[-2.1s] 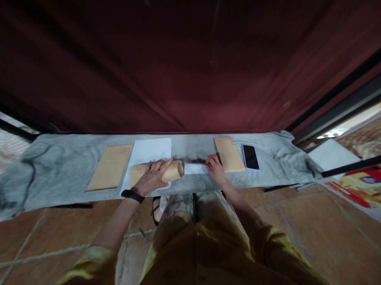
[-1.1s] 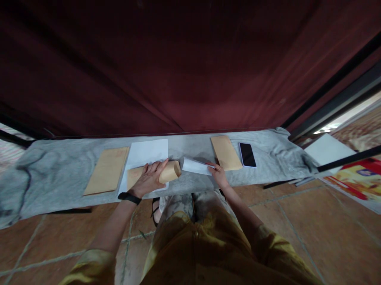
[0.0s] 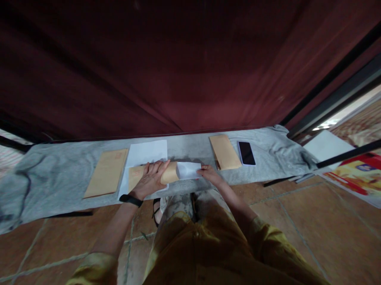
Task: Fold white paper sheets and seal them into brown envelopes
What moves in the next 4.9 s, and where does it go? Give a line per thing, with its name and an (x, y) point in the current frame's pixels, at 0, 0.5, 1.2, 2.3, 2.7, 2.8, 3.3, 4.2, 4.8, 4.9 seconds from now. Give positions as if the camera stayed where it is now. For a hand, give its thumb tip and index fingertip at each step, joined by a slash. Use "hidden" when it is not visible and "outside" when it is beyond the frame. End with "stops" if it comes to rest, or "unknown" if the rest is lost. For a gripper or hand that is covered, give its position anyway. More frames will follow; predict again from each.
brown envelope: (154, 174) (160, 175) (166, 175) (185, 154) (185, 157) (184, 157) (185, 157) (186, 157) (190, 158) (190, 157)
left hand: (165, 183)/(169, 161) (171, 185)/(175, 162) (176, 186)/(181, 163) (195, 179)/(184, 164) (197, 175)/(187, 162) (195, 175)/(186, 162) (192, 175)/(186, 164) (185, 175)/(181, 167) (184, 176)/(182, 164) (184, 175)/(183, 163)
right hand: (197, 172)/(197, 176) (197, 169)/(198, 170) (189, 173)/(186, 174) (200, 167)/(200, 169) unknown

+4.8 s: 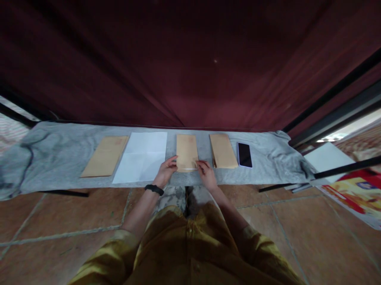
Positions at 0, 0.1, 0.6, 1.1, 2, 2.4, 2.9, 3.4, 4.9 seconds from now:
left hand: (179, 169)/(179, 157) (179, 168)/(180, 157) (179, 168)/(180, 157) (179, 167)/(180, 158) (182, 170)/(183, 166) (181, 169)/(183, 166) (191, 179)/(193, 170) (194, 180)/(194, 170) (186, 180)/(186, 168)
right hand: (199, 167)/(195, 163) (199, 168)/(194, 164) (196, 169)/(191, 165) (197, 169)/(191, 166) (196, 169)/(193, 168) (196, 167)/(194, 167) (196, 167)/(194, 166) (196, 167)/(194, 167) (189, 177)/(187, 168)

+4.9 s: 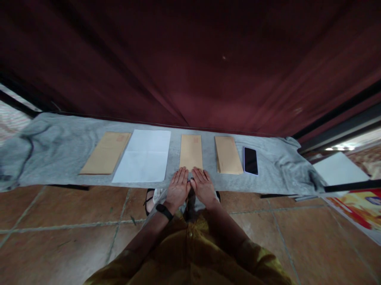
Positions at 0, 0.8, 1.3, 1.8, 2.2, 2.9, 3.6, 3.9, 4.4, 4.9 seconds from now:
left hand: (188, 184)/(189, 171) (192, 181)/(191, 170) (188, 181)/(187, 170) (188, 181)/(184, 169) (196, 181)/(198, 170) (189, 183)/(187, 170) (190, 183)/(187, 170) (190, 182)/(190, 171) (194, 180)/(195, 170) (188, 181)/(187, 170)
right hand: (192, 181)/(190, 171) (197, 179)/(197, 170) (195, 179)/(195, 169) (199, 179)/(199, 169) (200, 179)/(199, 170) (196, 179)/(195, 169) (195, 180)/(195, 171) (198, 180)/(197, 171) stops

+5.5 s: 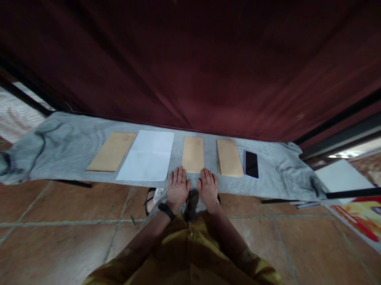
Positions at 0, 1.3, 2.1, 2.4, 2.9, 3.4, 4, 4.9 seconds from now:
left hand: (189, 181)/(185, 170) (194, 184)/(191, 172) (183, 172)/(182, 163) (186, 169)/(184, 165) (193, 168)/(188, 169) (193, 170)/(190, 167) (196, 173)/(192, 169) (190, 172)/(186, 171)
right hand: (200, 180)/(202, 170) (198, 181)/(196, 171) (198, 181)/(197, 171) (198, 181)/(197, 171) (199, 181)/(197, 171) (202, 173)/(205, 165) (199, 173)/(200, 172) (202, 171)/(202, 171)

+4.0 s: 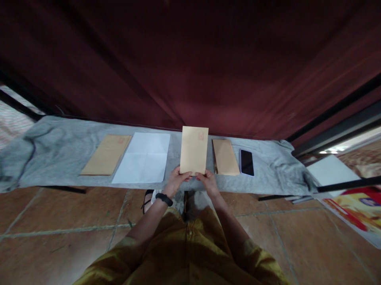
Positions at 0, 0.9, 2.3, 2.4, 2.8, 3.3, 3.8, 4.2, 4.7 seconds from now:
left hand: (193, 173)/(189, 169) (187, 172)/(183, 172) (185, 182)/(188, 175) (185, 182)/(188, 175) (183, 182)/(189, 174) (183, 183)/(187, 174) (181, 185)/(182, 175) (190, 187)/(191, 175) (188, 188)/(190, 175)
right hand: (196, 173)/(197, 172) (199, 171)/(199, 171) (192, 182)/(189, 173) (191, 182)/(189, 173) (191, 182)/(189, 173) (190, 182)/(189, 174) (195, 184)/(195, 174) (196, 184)/(196, 174) (190, 185)/(190, 175)

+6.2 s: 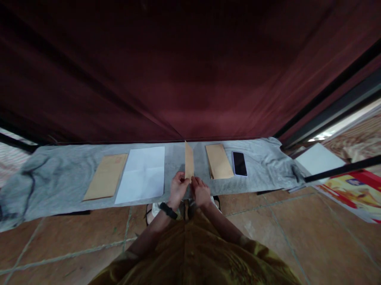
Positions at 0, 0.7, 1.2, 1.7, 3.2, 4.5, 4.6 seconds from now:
left hand: (189, 179)/(188, 176) (189, 181)/(187, 182) (182, 184)/(181, 181) (187, 189)/(189, 182) (190, 194)/(191, 184) (185, 200)/(184, 184) (184, 200)/(182, 184)
right hand: (192, 186)/(191, 178) (190, 179)/(189, 186) (192, 191)/(189, 184) (193, 192)/(188, 184) (189, 172)/(186, 165) (199, 194)/(196, 183) (200, 193)/(197, 183)

